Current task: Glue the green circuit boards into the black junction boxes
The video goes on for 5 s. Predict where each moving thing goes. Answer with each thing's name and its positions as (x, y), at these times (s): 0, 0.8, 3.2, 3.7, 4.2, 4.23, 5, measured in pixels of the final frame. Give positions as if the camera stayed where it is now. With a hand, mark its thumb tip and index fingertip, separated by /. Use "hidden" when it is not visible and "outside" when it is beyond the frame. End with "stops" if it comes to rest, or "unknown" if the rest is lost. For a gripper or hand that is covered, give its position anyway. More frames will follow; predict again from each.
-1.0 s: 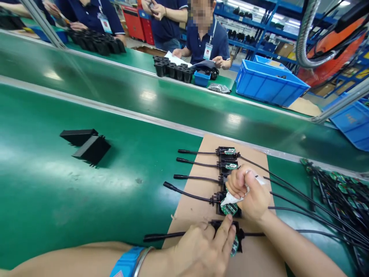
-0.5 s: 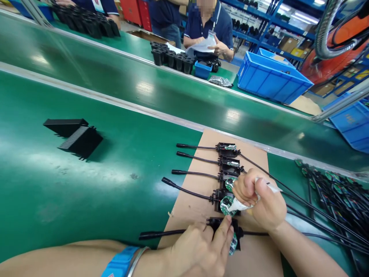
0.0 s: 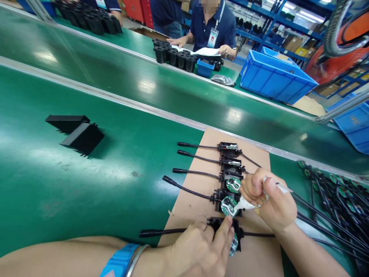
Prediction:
white glue tube: (259, 197) (257, 251) hidden hidden outside outside (300, 169)
left hand: (222, 248)/(234, 229) outside/(234, 267) outside outside outside/(283, 233) outside/(276, 223) unknown
right hand: (271, 178)/(263, 197) (283, 239)/(267, 259) unknown

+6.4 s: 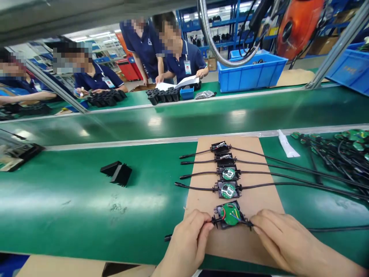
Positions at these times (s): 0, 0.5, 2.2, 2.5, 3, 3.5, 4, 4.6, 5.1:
left hand: (208, 223)/(213, 225) (212, 217)/(216, 218) (227, 238)/(223, 213) (227, 226)/(228, 223) (222, 223)/(233, 217) (221, 227)/(237, 213) (210, 190)/(215, 187) (217, 187)/(215, 190) (212, 190)/(217, 188)
right hand: (260, 226)/(251, 227) (247, 221)/(237, 218) (242, 227)/(229, 213) (251, 224)/(246, 226) (247, 214)/(248, 223) (247, 214)/(244, 219) (249, 187)/(241, 184) (249, 196)/(245, 200) (238, 197)/(229, 193)

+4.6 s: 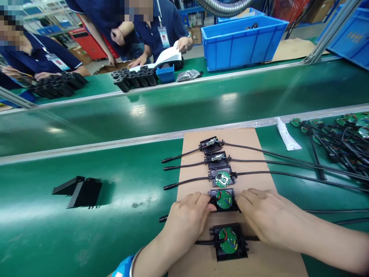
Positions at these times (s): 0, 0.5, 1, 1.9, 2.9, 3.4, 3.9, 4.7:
wired green circuit board with black junction box: (224, 200) (223, 199) (223, 203) (227, 203) (226, 201) (224, 208) stops
left hand: (210, 202)/(209, 204) (204, 204)/(210, 200) (206, 209)/(210, 202) (220, 215)/(228, 214) (217, 219)/(234, 206) (200, 179)/(203, 178) (201, 185)/(209, 185) (204, 183)/(208, 185)
right hand: (250, 210)/(245, 215) (236, 209)/(225, 203) (236, 216)/(227, 210) (243, 202)/(245, 210) (243, 207)/(238, 206) (247, 174)/(243, 174) (246, 190)/(240, 196) (233, 196)/(225, 191)

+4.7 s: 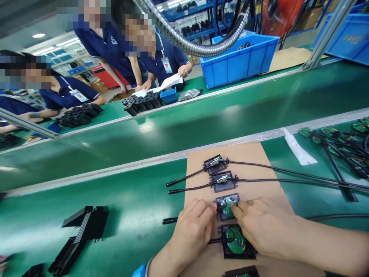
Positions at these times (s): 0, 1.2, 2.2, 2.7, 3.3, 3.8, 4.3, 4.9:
wired green circuit board with black junction box: (228, 207) (231, 202) (235, 204) (238, 205) (233, 213) (232, 209) (233, 209) (232, 215)
left hand: (212, 210)/(216, 212) (220, 216)/(233, 217) unknown
right hand: (246, 224)/(235, 217) (246, 219)/(244, 214) outside unknown

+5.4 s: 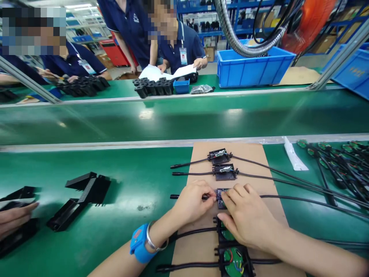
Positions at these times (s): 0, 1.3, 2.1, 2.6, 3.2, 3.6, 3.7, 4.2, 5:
left hand: (212, 196)/(216, 198) (212, 169)/(214, 170) (205, 179)/(215, 170) (220, 177)/(222, 172) (217, 180)/(225, 182) (216, 182)/(227, 179) (217, 182)/(227, 178) (216, 185)/(228, 179) (217, 185)/(231, 177)
right hand: (218, 213)/(222, 203) (234, 173)/(230, 173) (230, 179)/(229, 180) (243, 179)/(235, 175) (240, 174)/(240, 180) (238, 176)/(239, 182) (238, 175)/(239, 182) (238, 175)/(237, 182) (237, 173)/(235, 179)

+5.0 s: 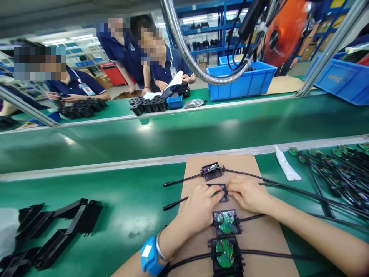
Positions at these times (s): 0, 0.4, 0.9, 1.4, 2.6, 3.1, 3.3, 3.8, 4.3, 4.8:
wired green circuit board with black junction box: (212, 170) (213, 167) (211, 171) (210, 171) (213, 179) (215, 178) (216, 178) (218, 177) (216, 178) (208, 184)
left hand: (211, 205)/(224, 195) (194, 172)/(197, 172) (199, 174)/(200, 175) (198, 176)/(201, 176) (201, 178)/(205, 177) (209, 182)/(216, 184) (209, 182)/(216, 184) (211, 184)/(218, 180) (211, 185)/(219, 178) (198, 181)/(200, 181)
right hand: (230, 190)/(230, 196) (230, 167)/(226, 165) (222, 165)/(219, 167) (217, 173)/(214, 177) (225, 182)/(215, 180) (223, 177)/(223, 181) (225, 176)/(225, 181) (227, 179)/(225, 181) (226, 177)/(222, 179) (208, 186)/(209, 183)

